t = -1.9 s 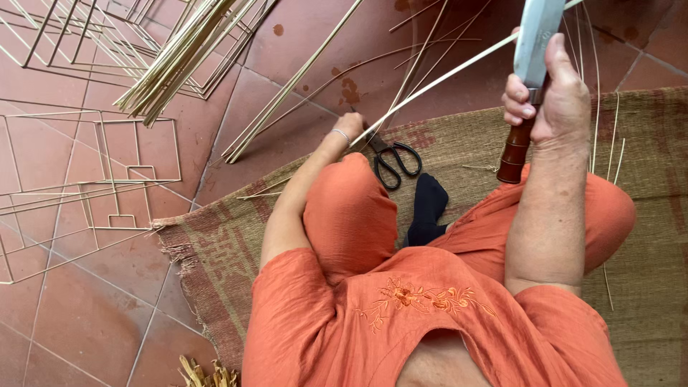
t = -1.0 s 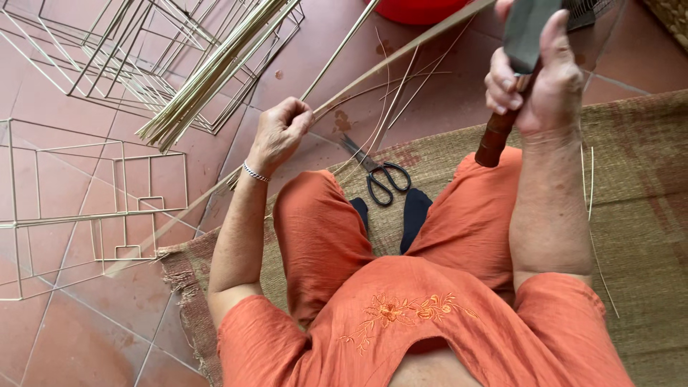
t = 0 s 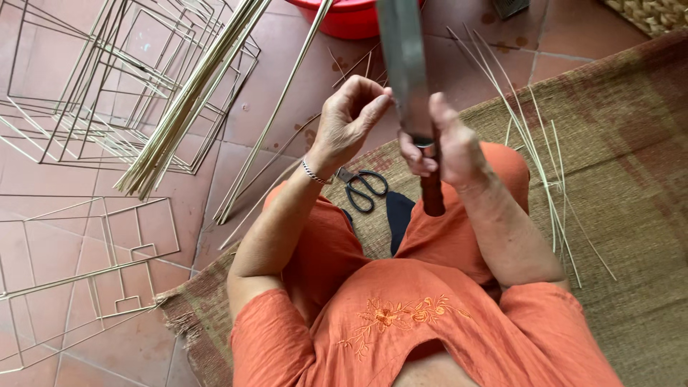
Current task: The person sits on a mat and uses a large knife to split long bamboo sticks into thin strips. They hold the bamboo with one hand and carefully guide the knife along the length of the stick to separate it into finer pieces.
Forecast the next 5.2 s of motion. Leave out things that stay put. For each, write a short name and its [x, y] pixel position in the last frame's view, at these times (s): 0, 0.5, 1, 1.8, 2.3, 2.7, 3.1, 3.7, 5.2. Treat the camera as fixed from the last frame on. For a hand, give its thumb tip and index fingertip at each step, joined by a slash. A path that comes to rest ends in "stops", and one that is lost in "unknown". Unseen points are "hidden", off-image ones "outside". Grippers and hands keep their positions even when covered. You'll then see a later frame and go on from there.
large knife with wooden handle: [414, 97] [437, 113] [433, 123] [429, 141] [422, 141] [419, 139] [418, 131] [444, 106] [423, 111]
long bamboo strip: [312, 156] [299, 139] [290, 140] [291, 143] [293, 141] [297, 132] [302, 136] [310, 147] [300, 142]
left hand: [387, 98]/[387, 94] [400, 115]/[400, 107] [395, 137]/[399, 126] [395, 148]/[402, 138] [397, 151]/[402, 141] [401, 151]/[402, 139] [403, 149]/[407, 134] [394, 139]/[398, 127] [369, 122]/[368, 133]
right hand: [440, 94]/[388, 94] [464, 117]/[411, 103] [461, 135]/[410, 127] [460, 155]/[416, 151] [455, 157]/[422, 151] [451, 154]/[419, 144] [449, 146]/[421, 135] [467, 129]/[405, 124] [450, 97]/[411, 116]

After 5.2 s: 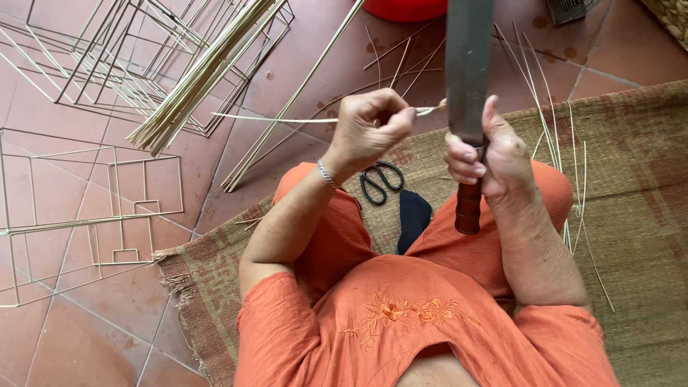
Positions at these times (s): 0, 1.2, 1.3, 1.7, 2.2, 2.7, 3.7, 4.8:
large knife with wooden handle: [468, 108] [555, 205] [559, 208] [547, 133] [553, 59] [439, 100] [488, 64] [431, 90]
long bamboo strip: [333, 120] [356, 224] [359, 228] [423, 248] [394, 133] [416, 120] [396, 97] [414, 87]
left hand: [409, 111]/[405, 123] [418, 315]/[430, 318] [423, 323]/[434, 322] [430, 263]/[404, 238] [387, 134]/[381, 134] [410, 121]/[396, 120] [390, 97]/[383, 97] [403, 90]/[402, 94]
right hand: [501, 97]/[454, 111] [539, 268]/[459, 311] [547, 272]/[460, 311] [583, 144]/[503, 159] [607, 31]/[548, 41] [479, 118]/[419, 114] [514, 46]/[474, 56] [450, 79]/[414, 91]

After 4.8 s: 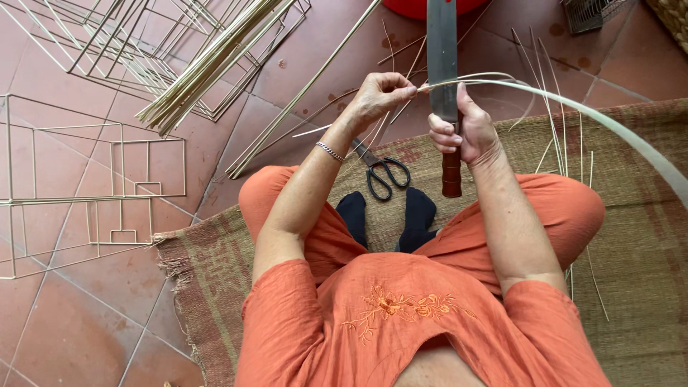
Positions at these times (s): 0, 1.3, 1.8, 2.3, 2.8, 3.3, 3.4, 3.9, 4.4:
large knife with wooden handle: [445, 91] [456, 90] [452, 87] [501, 84] [495, 85] [479, 84] [469, 83] [485, 85] outside
long bamboo strip: [428, 87] [433, 88] [433, 80] [438, 94] [438, 85] [441, 77] [443, 75] [455, 78] [416, 21]
left hand: [416, 89]/[415, 94] [418, 95]/[423, 90] [417, 89]/[420, 88] [429, 100]/[430, 97] [423, 94]/[426, 90] [427, 85]/[432, 83] [430, 84]/[435, 82] [441, 90]/[442, 89] [381, 35]/[383, 35]
right hand: [465, 82]/[428, 91] [483, 92]/[443, 97] [476, 99]/[446, 108] [535, 82]/[482, 63] [527, 88]/[475, 69] [505, 94]/[454, 77] [496, 95]/[451, 95] [487, 90]/[486, 68] outside

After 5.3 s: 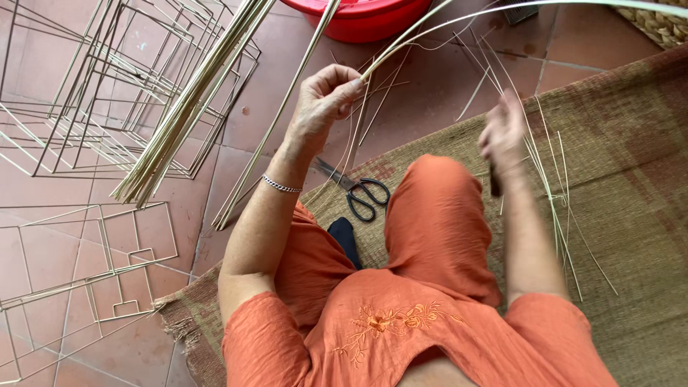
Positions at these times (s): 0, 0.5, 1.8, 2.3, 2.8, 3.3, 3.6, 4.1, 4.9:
large knife with wooden handle: [498, 151] [453, 176] [414, 152] stops
long bamboo strip: [382, 61] [381, 68] [308, 35] [236, 42] [347, 54] [377, 95] [387, 112] [418, 184] [391, 269]
left hand: [358, 82]/[360, 83] [363, 84]/[363, 84] [291, 37]/[299, 43] [226, 36]/[232, 44] [334, 71]/[336, 64] [364, 103]/[369, 97] [374, 118]/[379, 106] [405, 171]/[415, 166] [351, 237]/[334, 217]
right hand: [495, 105]/[510, 89] [438, 155]/[453, 141] [435, 107]/[425, 110] [579, 122]/[573, 116] [458, 83]/[451, 74] [412, 93]/[411, 88] [431, 90]/[414, 84] [452, 134]/[433, 144] [528, 190]/[498, 193]

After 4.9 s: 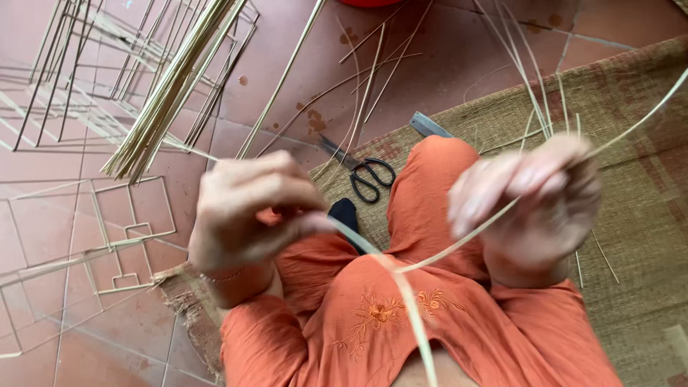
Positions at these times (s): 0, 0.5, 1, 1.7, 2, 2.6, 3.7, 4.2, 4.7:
long bamboo strip: [396, 271] [413, 185] [374, 124] [390, 97] [379, 89] [367, 91] [314, 117] [336, 139] [339, 132]
left hand: [353, 234]/[334, 211] [372, 180]/[344, 175] [369, 130]/[323, 137] [384, 97]/[354, 107] [374, 91]/[344, 102] [348, 93]/[349, 96] [244, 187]/[243, 187] [244, 236]/[242, 237] [271, 155]/[265, 138]
right hand: [558, 189]/[522, 191] [616, 89]/[581, 96] [609, 35]/[583, 41] [429, 65]/[418, 74] [441, 45]/[432, 53] [450, 41]/[447, 43] [389, 45]/[390, 48] [344, 121]/[347, 123] [338, 123]/[344, 127]

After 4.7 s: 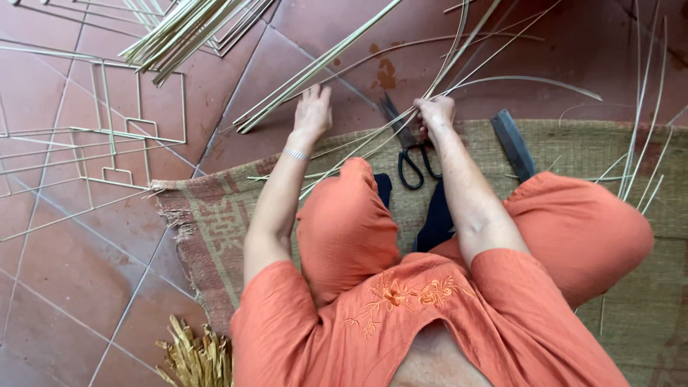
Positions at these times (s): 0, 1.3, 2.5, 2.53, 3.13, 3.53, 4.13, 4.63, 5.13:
large knife with wooden handle: [521, 161] [521, 161] [521, 161] [521, 161] [521, 161] [521, 161] [526, 177] outside [638, 235]
long bamboo strip: [414, 111] [380, 79] [391, 121] [392, 122] [376, 152] [376, 152] [376, 152] [376, 152] hidden
short bamboo strip: [464, 45] [527, 38] [544, 77] [544, 80] [485, 83] [415, 86] [351, 96] [335, 104] [354, 120]
thin curved brown bamboo sliver: [387, 49] [473, 14] [496, 101] [498, 103] hidden hidden hidden hidden hidden
left hand: [328, 108]/[328, 86] [370, 98]/[373, 97] [388, 126]/[388, 113] [391, 124]/[392, 112] [482, 150]/[519, 139] [510, 102]/[522, 100] [490, 98]/[490, 94] [489, 104]/[484, 108] [512, 133]/[507, 127]
right hand: [415, 98]/[420, 105] [471, 77]/[481, 85] [489, 112]/[500, 104] [489, 113]/[499, 104] [481, 148]/[480, 141] [614, 125]/[619, 121] [524, 206]/[555, 178] outside outside/[611, 220]

